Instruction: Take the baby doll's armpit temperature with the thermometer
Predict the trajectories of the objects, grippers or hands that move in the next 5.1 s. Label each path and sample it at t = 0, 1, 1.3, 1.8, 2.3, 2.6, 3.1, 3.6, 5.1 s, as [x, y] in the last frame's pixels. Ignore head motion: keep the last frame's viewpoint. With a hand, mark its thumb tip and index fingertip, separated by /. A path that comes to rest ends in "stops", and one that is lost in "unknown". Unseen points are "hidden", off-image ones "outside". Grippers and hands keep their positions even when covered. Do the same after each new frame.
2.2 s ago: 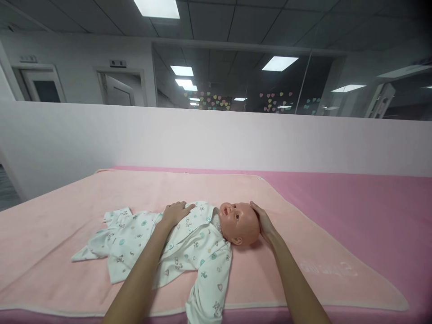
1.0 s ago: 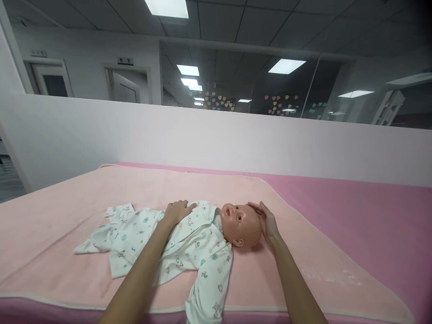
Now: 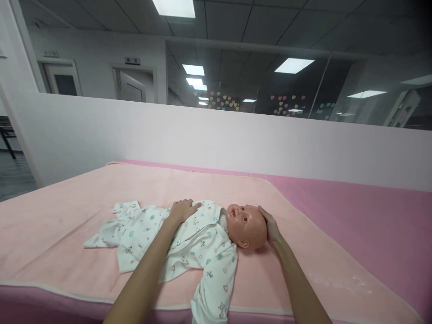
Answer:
right hand: [258, 206]/[248, 207] [264, 203]/[253, 204] [259, 205]/[247, 207] [268, 202]/[254, 205] [260, 204]/[249, 205] [258, 206]/[247, 207] [266, 203]/[253, 204] [258, 204]/[247, 207] [257, 206]/[247, 208]

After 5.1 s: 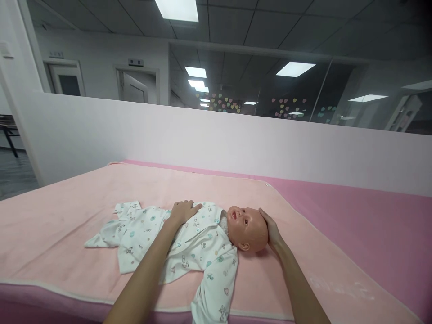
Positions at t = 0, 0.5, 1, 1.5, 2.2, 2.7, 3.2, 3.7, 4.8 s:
right hand: [258, 208]/[247, 210] [260, 208]/[249, 209] [270, 205]/[256, 205] [265, 206]/[252, 207] [265, 207]/[254, 207] [268, 207]/[259, 205] [264, 207]/[254, 206] [259, 208]/[249, 211] [265, 206]/[254, 208]

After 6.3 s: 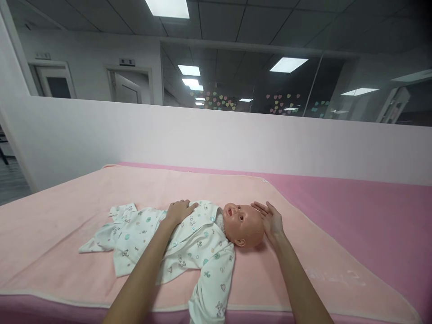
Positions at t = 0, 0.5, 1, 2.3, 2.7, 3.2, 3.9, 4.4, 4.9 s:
right hand: [264, 202]/[256, 204] [258, 203]/[248, 205] [252, 205]/[246, 210] [265, 202]/[255, 203] [261, 203]/[253, 204] [253, 205]/[246, 211] [254, 205]/[247, 209] [254, 204]/[246, 210] [268, 201]/[258, 202]

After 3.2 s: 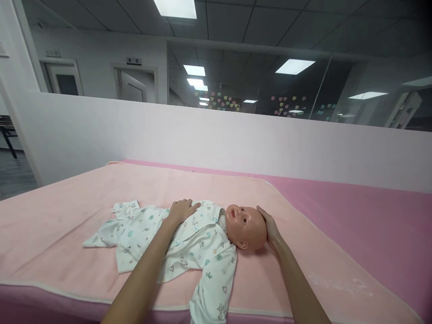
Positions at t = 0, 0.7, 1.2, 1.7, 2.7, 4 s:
right hand: [256, 207]/[249, 213] [258, 207]/[250, 211] [258, 206]/[249, 212] [271, 204]/[261, 204] [264, 204]/[255, 205] [255, 207]/[246, 210]

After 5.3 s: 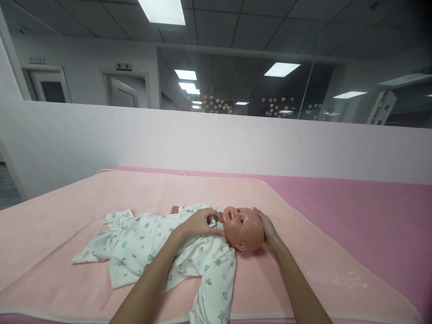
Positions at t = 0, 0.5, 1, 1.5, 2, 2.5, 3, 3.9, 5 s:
glass thermometer with blue end: hidden hidden hidden hidden hidden hidden [207, 213] [205, 188] [254, 271]
left hand: [223, 234]/[222, 224] [208, 208]/[208, 207] [203, 204]/[201, 205] [201, 202]/[199, 203] [201, 202]/[199, 203] [201, 201]/[198, 203] [202, 202]/[200, 203] [217, 228]/[220, 224] [216, 230]/[219, 224]
right hand: [253, 209]/[246, 214] [253, 210]/[245, 214] [255, 211]/[252, 209] [211, 216]/[208, 215] [203, 214]/[203, 216] [209, 215]/[207, 216] [232, 209]/[226, 216] [239, 194]/[231, 192] [276, 273]/[270, 271]

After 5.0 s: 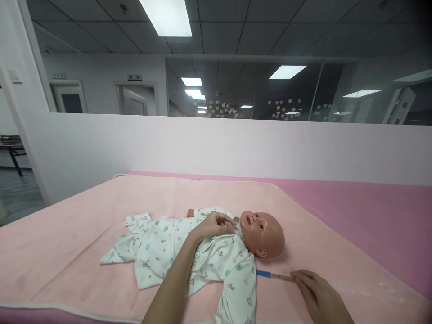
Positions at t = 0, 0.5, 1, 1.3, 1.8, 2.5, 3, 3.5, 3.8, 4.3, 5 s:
left hand: [236, 233]/[237, 227] [236, 233]/[237, 228] [235, 232]/[237, 226] [228, 219]/[229, 215] [227, 216]/[226, 213] [231, 226]/[232, 221] [231, 225]/[234, 221] [231, 230]/[235, 222] [229, 227]/[233, 221] [225, 227]/[228, 214] [230, 226]/[231, 218]
right hand: [299, 280]/[291, 277] [298, 278]/[291, 273] [296, 265]/[288, 257] [235, 233]/[222, 227] [233, 239]/[220, 231] [233, 231]/[225, 224] [234, 231]/[224, 223] [234, 230]/[225, 223] [234, 230]/[226, 224] [232, 231]/[226, 228] [232, 229]/[226, 224]

